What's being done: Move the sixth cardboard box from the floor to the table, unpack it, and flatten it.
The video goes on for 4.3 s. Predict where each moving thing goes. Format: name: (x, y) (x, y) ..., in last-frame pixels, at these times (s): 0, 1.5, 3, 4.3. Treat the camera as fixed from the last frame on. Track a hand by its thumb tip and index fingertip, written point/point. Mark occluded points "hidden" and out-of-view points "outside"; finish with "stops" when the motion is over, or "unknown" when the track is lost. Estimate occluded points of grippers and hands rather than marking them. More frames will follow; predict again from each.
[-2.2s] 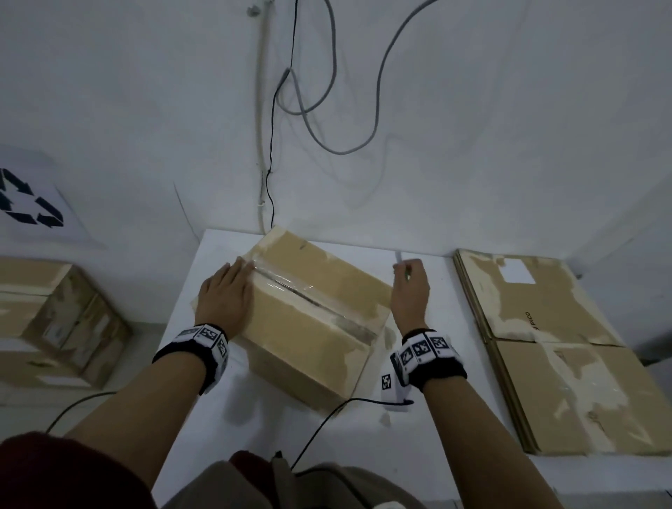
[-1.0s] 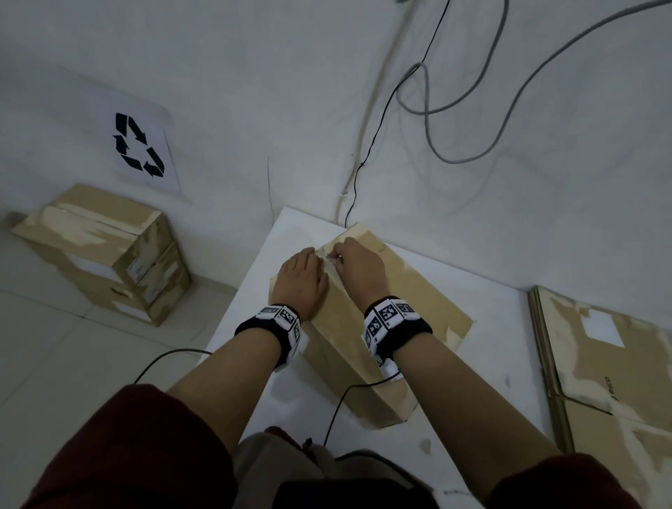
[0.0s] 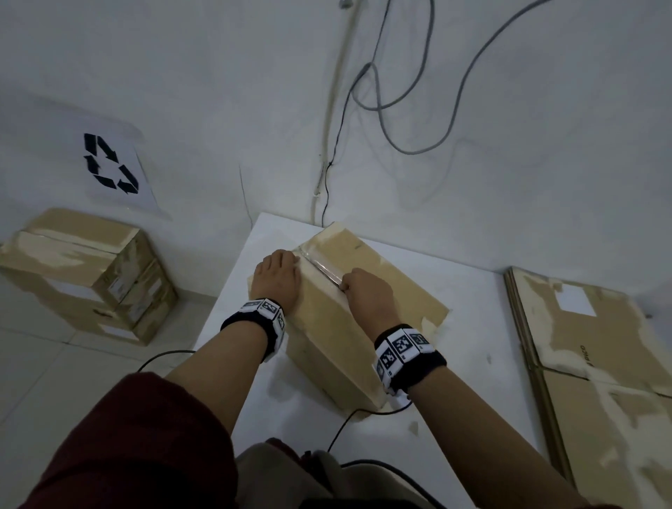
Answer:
green-handled knife: (341, 285) (400, 342) (427, 357) (417, 361)
left hand: (294, 270)/(289, 265) (290, 269)/(290, 265) (364, 330)/(364, 316) (378, 342)/(367, 316)
right hand: (353, 288)/(346, 291) (403, 342)/(398, 347) (436, 360)/(434, 369) (429, 366)/(419, 367)

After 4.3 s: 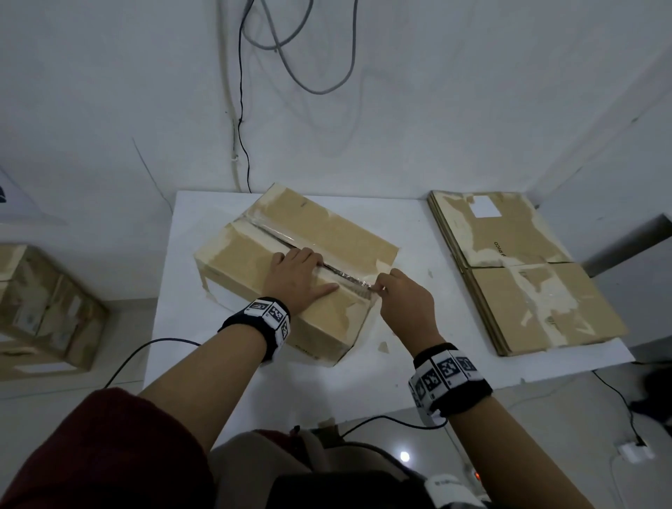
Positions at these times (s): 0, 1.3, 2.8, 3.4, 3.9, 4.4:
taped brown cardboard box: (301, 268) (289, 273) (279, 253) stops
green-handled knife: (374, 289) (390, 287) (364, 282) (354, 312) (349, 310) (349, 302)
left hand: (337, 282)/(320, 264) (377, 323)/(357, 286) (329, 296)/(324, 285) (329, 281)/(306, 269) stops
right hand: (385, 289)/(377, 293) (379, 288)/(375, 289) (363, 282)/(363, 283) (342, 307)/(341, 309) (338, 303)/(344, 314) (341, 296)/(342, 304)

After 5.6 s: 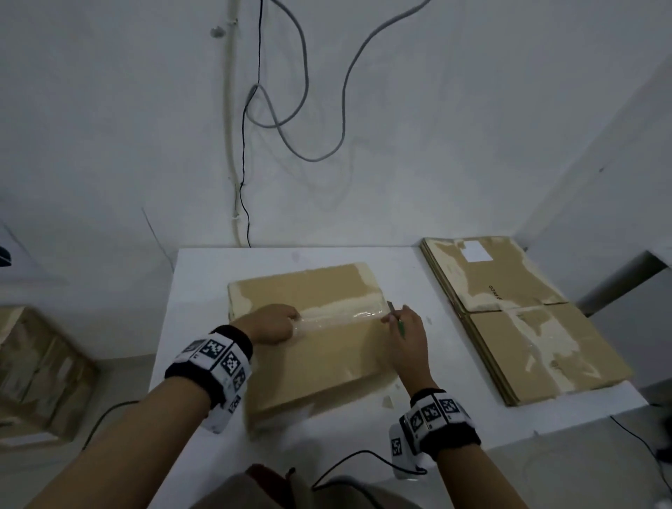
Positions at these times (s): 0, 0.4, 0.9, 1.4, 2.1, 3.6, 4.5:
taped brown cardboard box: (313, 336) (290, 341) (296, 343) (294, 337) (294, 330) (292, 304) (288, 308)
green-handled knife: (397, 319) (384, 335) (376, 330) (379, 337) (391, 357) (403, 329) (394, 313)
left hand: (287, 332)/(296, 320) (358, 379)/(338, 335) (357, 384)/(349, 331) (352, 380)/(356, 331) (346, 363)/(351, 317) (365, 297)/(368, 299) (361, 295)/(359, 297)
right hand: (393, 318)/(383, 323) (381, 334)/(369, 339) (376, 331)/(370, 330) (382, 340)/(377, 340) (389, 361)/(387, 358) (391, 318)/(392, 319) (384, 308)/(388, 316)

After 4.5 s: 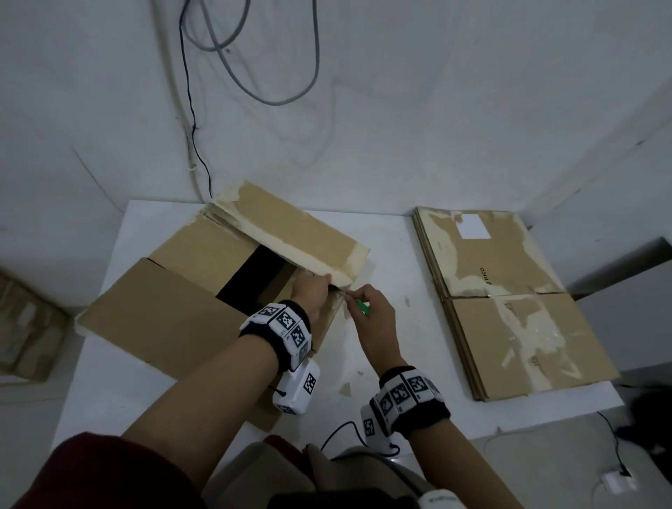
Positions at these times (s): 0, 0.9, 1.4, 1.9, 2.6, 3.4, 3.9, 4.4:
taped brown cardboard box: (239, 285) (233, 300) (235, 302) (249, 300) (272, 274) (247, 316) (258, 337) (259, 313)
green-handled knife: (359, 303) (360, 278) (349, 288) (390, 337) (396, 349) stops
left hand: (326, 276)/(325, 277) (330, 276)/(326, 274) (329, 275)/(327, 273) (304, 209)/(292, 193) (266, 253)/(247, 185) (113, 210)/(130, 225) (183, 323)/(173, 272) (168, 281)/(164, 269)
right hand: (349, 296)/(352, 306) (367, 280)/(366, 286) (354, 288)/(356, 295) (393, 347)/(394, 338) (259, 312)/(313, 261) (353, 281)/(353, 261) (307, 379)/(323, 339) (302, 379)/(317, 371)

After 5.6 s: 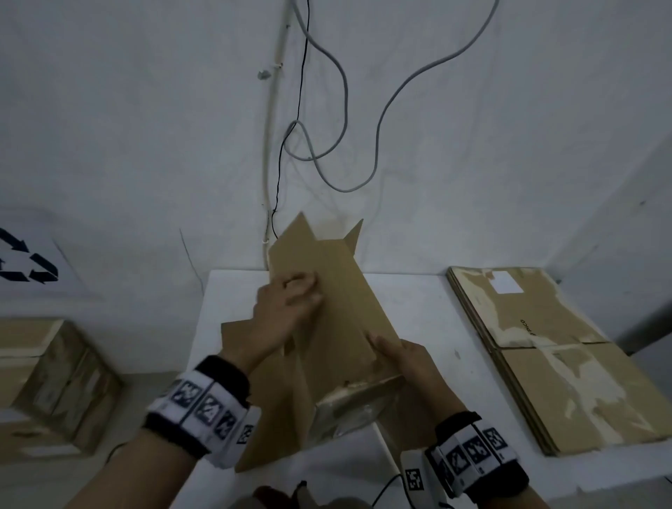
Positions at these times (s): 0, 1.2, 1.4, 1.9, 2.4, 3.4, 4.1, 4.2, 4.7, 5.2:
taped brown cardboard box: (331, 341) (328, 338) (325, 336) (300, 326) (301, 377) (295, 389) (298, 380) (298, 377) (300, 370) (297, 374)
left hand: (319, 290)/(316, 270) (315, 300)/(293, 291) (307, 317)/(301, 329) (337, 331)/(282, 309) (264, 369)/(264, 381) (288, 467)/(281, 428) (285, 352)/(275, 332) (285, 352)/(276, 332) (280, 301)/(270, 287) (256, 334)/(242, 319)
right hand: (371, 334)/(373, 350) (361, 342)/(379, 334) (362, 339)/(381, 331) (334, 300)/(349, 289) (338, 348)/(347, 375) (310, 460)/(316, 421) (310, 353)/(320, 330) (310, 350)/(320, 330) (310, 302)/(322, 287) (344, 341)/(354, 322)

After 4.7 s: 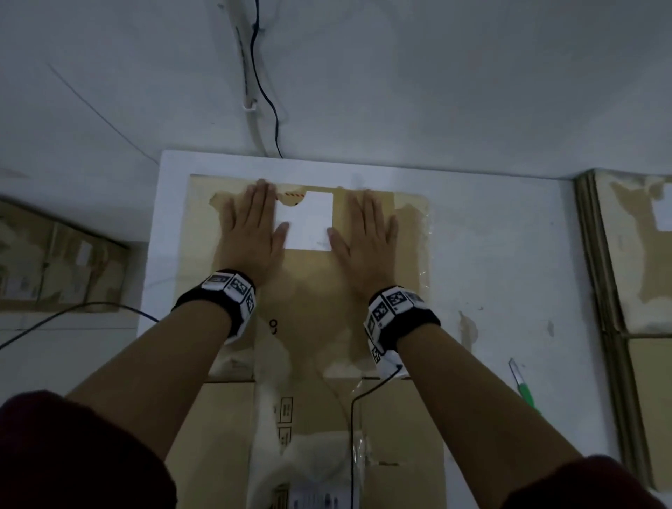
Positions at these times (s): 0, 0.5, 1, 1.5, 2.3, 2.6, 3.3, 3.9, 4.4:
taped brown cardboard box: (310, 352) (303, 369) (300, 394) (307, 419) (613, 445) outside outside outside outside
left hand: (284, 225)/(268, 191) (240, 291)/(220, 255) (221, 365)/(203, 325) (204, 393)/(176, 388) (480, 376)/(467, 356) (659, 359)/(634, 343) (652, 324)/(611, 313) (626, 389)/(586, 353) unknown
right hand: (334, 230)/(357, 198) (383, 308)/(403, 273) (398, 368)/(408, 331) (434, 390)/(439, 387) outside outside outside outside unknown

